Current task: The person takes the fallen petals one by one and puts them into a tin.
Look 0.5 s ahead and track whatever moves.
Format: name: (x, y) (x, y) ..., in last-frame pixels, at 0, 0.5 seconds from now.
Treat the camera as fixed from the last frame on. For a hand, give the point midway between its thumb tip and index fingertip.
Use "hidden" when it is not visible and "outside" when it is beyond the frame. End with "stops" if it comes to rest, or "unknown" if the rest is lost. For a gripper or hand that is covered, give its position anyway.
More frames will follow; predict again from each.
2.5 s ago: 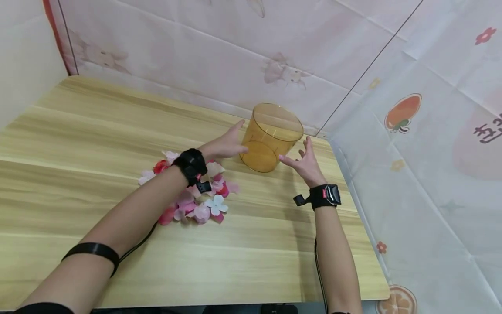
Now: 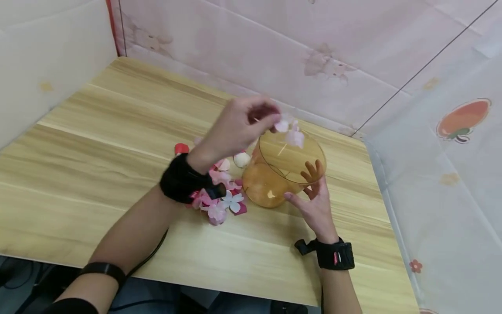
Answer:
pale pink blossom petals: (290, 133) (278, 179)

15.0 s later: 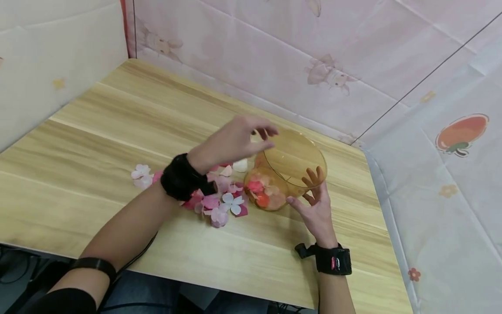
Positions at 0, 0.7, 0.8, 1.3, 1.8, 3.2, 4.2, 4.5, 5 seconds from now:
magenta petal: (206, 165) (206, 165) (208, 164) (206, 153) (264, 133) (254, 184) stops
pink petal with pale edge: hidden hidden hidden (193, 165) (193, 165) (193, 165) (235, 141) (271, 143) (277, 164)
left hand: (270, 141) (203, 159) (202, 161) (209, 147) (263, 132) (209, 155) (233, 135) (267, 139) (281, 158)

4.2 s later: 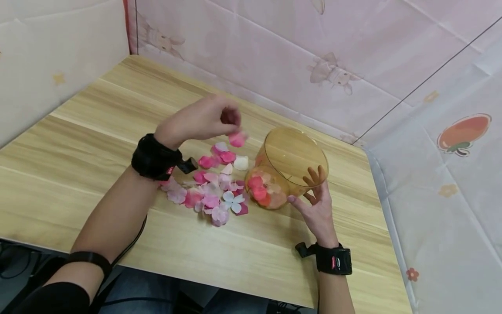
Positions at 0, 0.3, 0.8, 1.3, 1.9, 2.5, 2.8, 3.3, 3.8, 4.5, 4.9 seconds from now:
pink petal with pale edge: (238, 139) (274, 141) (279, 162) (257, 182) (257, 182) (257, 182) (257, 182) hidden hidden hidden hidden
hot pink petal: (207, 162) (207, 162) (207, 162) (207, 162) (210, 155) (252, 122) (277, 139) (258, 181) stops
pale lilac petal: (221, 147) (221, 147) (221, 147) (221, 147) (221, 147) (221, 147) (221, 147) (221, 147) (221, 147) (221, 146) (242, 148)
left hand: (235, 132) (270, 137) (284, 156) (237, 133) (204, 155) (252, 126) (279, 142) (280, 158) (240, 126) (220, 146) (235, 127)

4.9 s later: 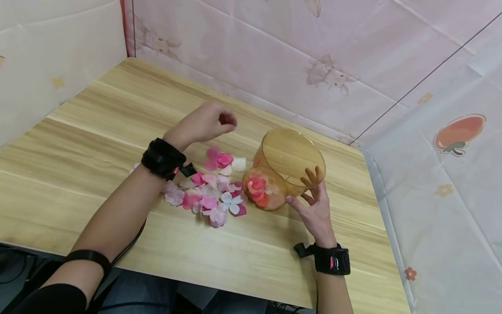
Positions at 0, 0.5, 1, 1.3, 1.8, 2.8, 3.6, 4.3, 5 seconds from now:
pale lilac petal: (241, 151) (282, 155) hidden hidden hidden hidden hidden hidden hidden
rose pink petal: (213, 154) (213, 154) (213, 154) (213, 154) (215, 157) (278, 150) (276, 201) stops
bright pink petal pair: (224, 160) (224, 160) (224, 160) (224, 160) (224, 160) (224, 160) (224, 160) (225, 159) (247, 128)
left hand: (233, 130) (280, 158) (269, 150) (237, 139) (212, 156) (275, 150) (246, 139) (226, 152) (243, 119)

